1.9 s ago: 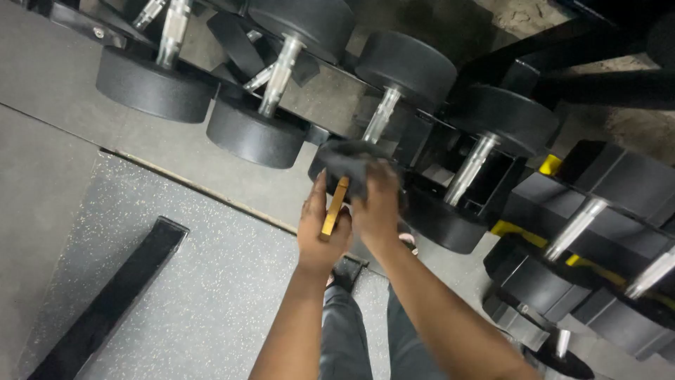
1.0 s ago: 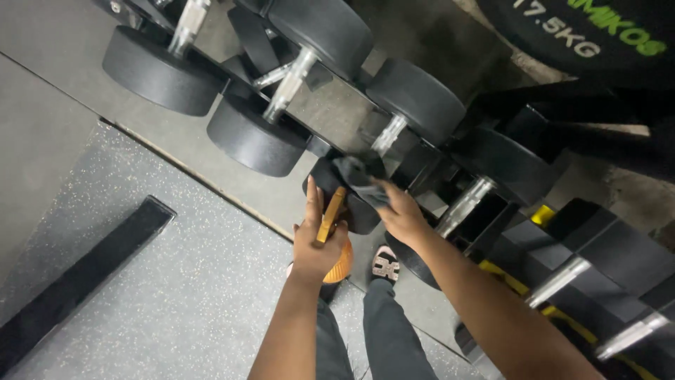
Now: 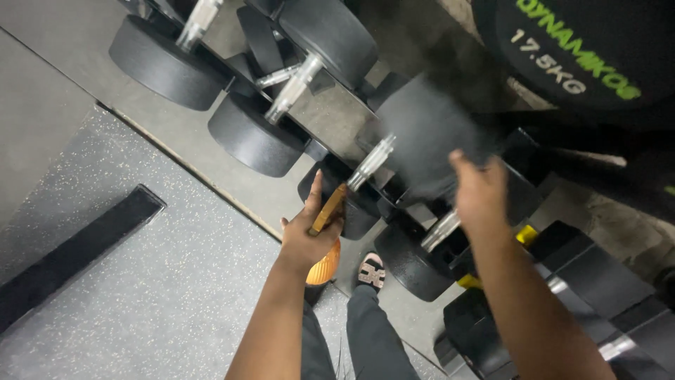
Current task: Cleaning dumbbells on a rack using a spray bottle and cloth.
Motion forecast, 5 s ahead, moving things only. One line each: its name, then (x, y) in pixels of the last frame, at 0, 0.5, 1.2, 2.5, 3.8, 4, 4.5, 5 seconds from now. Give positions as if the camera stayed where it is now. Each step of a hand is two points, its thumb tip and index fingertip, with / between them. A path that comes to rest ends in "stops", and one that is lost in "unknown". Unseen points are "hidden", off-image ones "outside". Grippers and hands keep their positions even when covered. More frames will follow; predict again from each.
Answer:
orange spray bottle: (324, 243) (327, 244) (320, 240) (323, 241) (308, 238) stops
dark gray cloth: (430, 137) (418, 100) (429, 115) (431, 113) (451, 138) (436, 124) (467, 137) (400, 95)
left hand: (340, 227)/(316, 174) (344, 228)/(319, 177) (338, 227)/(314, 171) (341, 224)/(319, 170) (327, 216)/(304, 169) stops
right hand: (457, 153)/(489, 158) (413, 138)/(397, 103) (428, 169)/(422, 131) (429, 155)/(423, 116) (428, 144)/(445, 123) (412, 152)/(426, 127) (456, 131)/(466, 126) (369, 123)/(380, 90)

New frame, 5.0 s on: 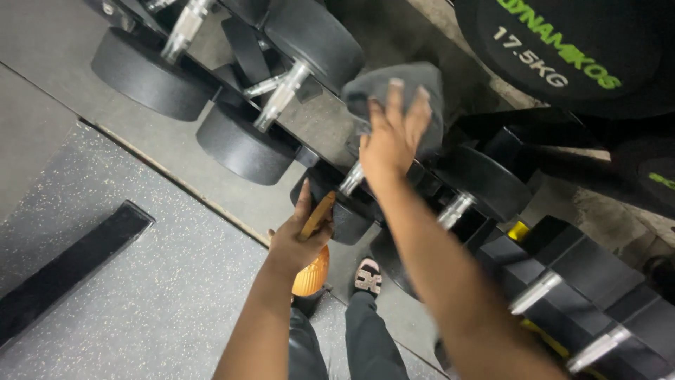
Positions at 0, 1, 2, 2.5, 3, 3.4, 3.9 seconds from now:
dark gray cloth: (395, 103) (417, 116) (381, 195) (380, 202) (396, 167) (386, 183) (387, 174)
left hand: (330, 232)/(303, 182) (333, 233)/(307, 183) (348, 228)/(318, 178) (342, 227)/(316, 179) (342, 225)/(312, 178) (341, 222)/(310, 175) (340, 227)/(310, 180)
right hand: (366, 132)/(375, 99) (409, 161)/(396, 126) (382, 195)/(379, 187) (385, 207)/(380, 198) (393, 186)/(393, 179) (395, 194)/(391, 174) (404, 195)/(392, 172)

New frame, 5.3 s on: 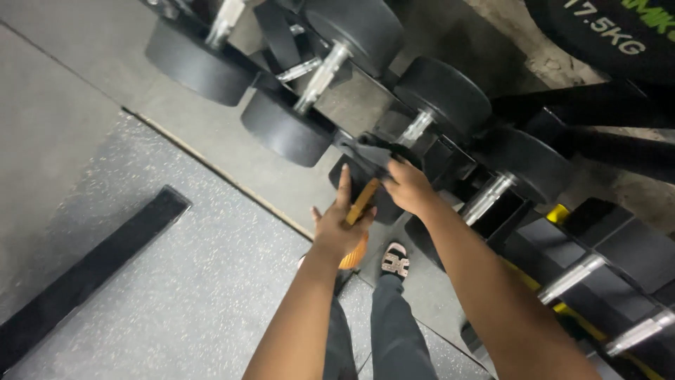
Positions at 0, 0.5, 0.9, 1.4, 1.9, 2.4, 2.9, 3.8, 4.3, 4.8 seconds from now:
orange spray bottle: (355, 232) (268, 250) outside outside (241, 94) (329, 13) (346, 4) (254, 30) (255, 49) (257, 48)
dark gray cloth: (371, 156) (377, 183) (451, 35) outside (497, 68) (470, 130) (510, 55) outside outside outside
left hand: (375, 216)/(343, 168) (286, 248)/(234, 180) outside outside (303, 61)/outside (381, 6)/outside (375, 10)/outside (264, 8)/outside (255, 22)/outside (253, 26)/outside
right hand: (386, 179)/(383, 162) (401, 206)/(402, 188) outside outside (531, 74)/(514, 65) (483, 144)/(479, 129) (504, 72)/(529, 60) (388, 1)/outside outside (444, 13)/outside

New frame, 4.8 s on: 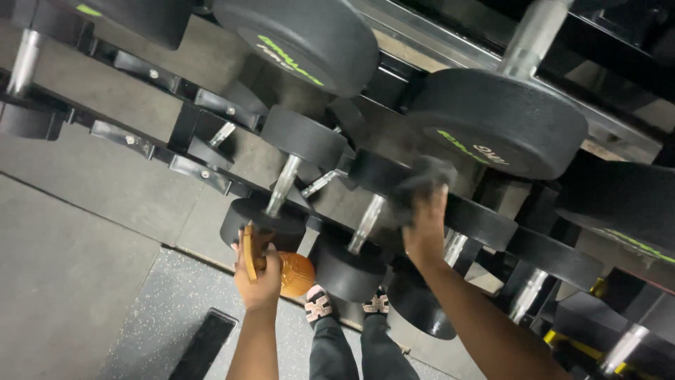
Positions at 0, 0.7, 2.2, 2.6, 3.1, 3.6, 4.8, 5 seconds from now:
orange spray bottle: (278, 266) (278, 266) (342, 298) (345, 299) (347, 298) (344, 296) (263, 319) (269, 320)
dark gray cloth: (422, 188) (383, 179) (358, 216) (358, 230) (387, 212) (387, 226) (353, 262) (335, 251)
left hand: (273, 251)/(253, 228) (281, 249)/(257, 226) (347, 284)/(320, 254) (351, 286)/(323, 254) (350, 289)/(324, 255) (346, 287)/(323, 253) (273, 308)/(248, 281) (277, 305)/(253, 278)
right hand: (409, 222)/(421, 189) (372, 218)/(365, 182) (387, 235)/(374, 229) (375, 242)/(368, 223) (389, 191)/(376, 189) (390, 230)/(385, 220) (346, 293)/(352, 269) (323, 283)/(323, 253)

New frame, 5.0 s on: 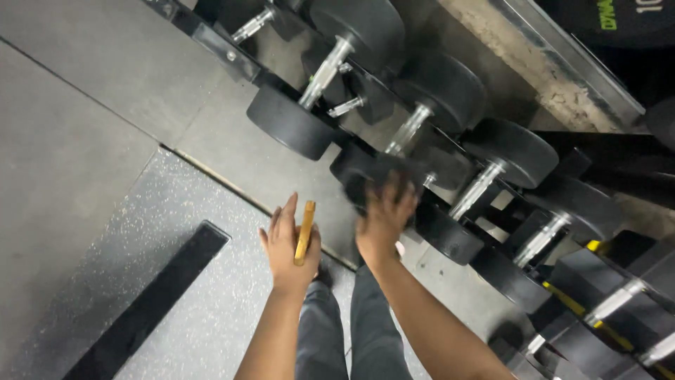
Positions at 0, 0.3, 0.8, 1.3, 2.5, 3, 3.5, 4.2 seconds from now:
orange spray bottle: (304, 245) (303, 249) (328, 251) (330, 250) (373, 247) (379, 251) (375, 250) (386, 246)
dark gray cloth: (382, 185) (350, 158) (402, 220) (393, 196) (406, 182) (375, 152) (421, 167) (421, 179)
left hand: (314, 231)/(291, 196) (313, 237)/(291, 204) (338, 240)/(319, 206) (339, 237)/(324, 203) (382, 229)/(357, 181) (387, 236)/(364, 187) (385, 235)/(363, 186) (397, 229)/(378, 177)
right hand: (362, 218)/(368, 184) (329, 173)/(336, 161) (403, 213)/(405, 204) (384, 208)/(396, 188) (414, 183)/(413, 181) (388, 163)/(385, 151) (414, 179)/(416, 177) (438, 196)/(436, 186)

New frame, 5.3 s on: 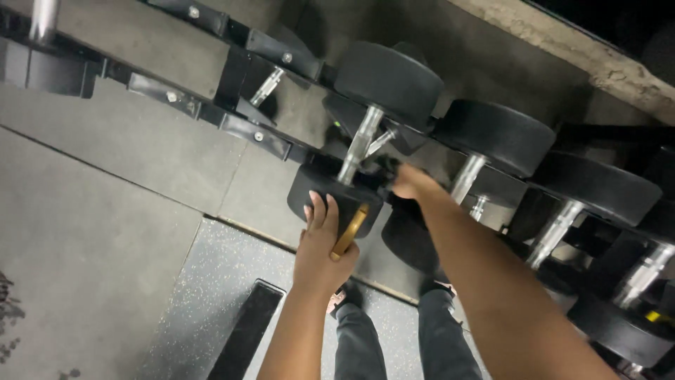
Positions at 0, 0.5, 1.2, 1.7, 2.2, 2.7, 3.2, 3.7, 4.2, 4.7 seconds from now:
orange spray bottle: (340, 245) (326, 245) (325, 239) (323, 237) (315, 236) (317, 239) (317, 243) (324, 245) (320, 241) (299, 233)
dark gray cloth: (380, 173) (393, 189) (376, 183) (351, 164) (398, 165) (377, 162) (329, 128) (337, 133) (342, 148) (373, 172)
left hand: (348, 246)/(327, 196) (340, 248)/(331, 198) (337, 238)/(326, 190) (335, 233)/(329, 186) (326, 232)/(322, 184) (327, 233)/(323, 187) (328, 228)/(327, 187) (333, 233)/(327, 194) (333, 221)/(331, 194) (314, 221)/(301, 188)
right hand: (386, 182)/(383, 175) (412, 200)/(403, 192) (391, 208)/(395, 199) (378, 190)/(376, 177) (396, 152)/(394, 151) (378, 146)/(371, 148) (359, 158)/(337, 134) (365, 159)/(343, 143) (377, 163)/(357, 154) (410, 191)/(412, 179)

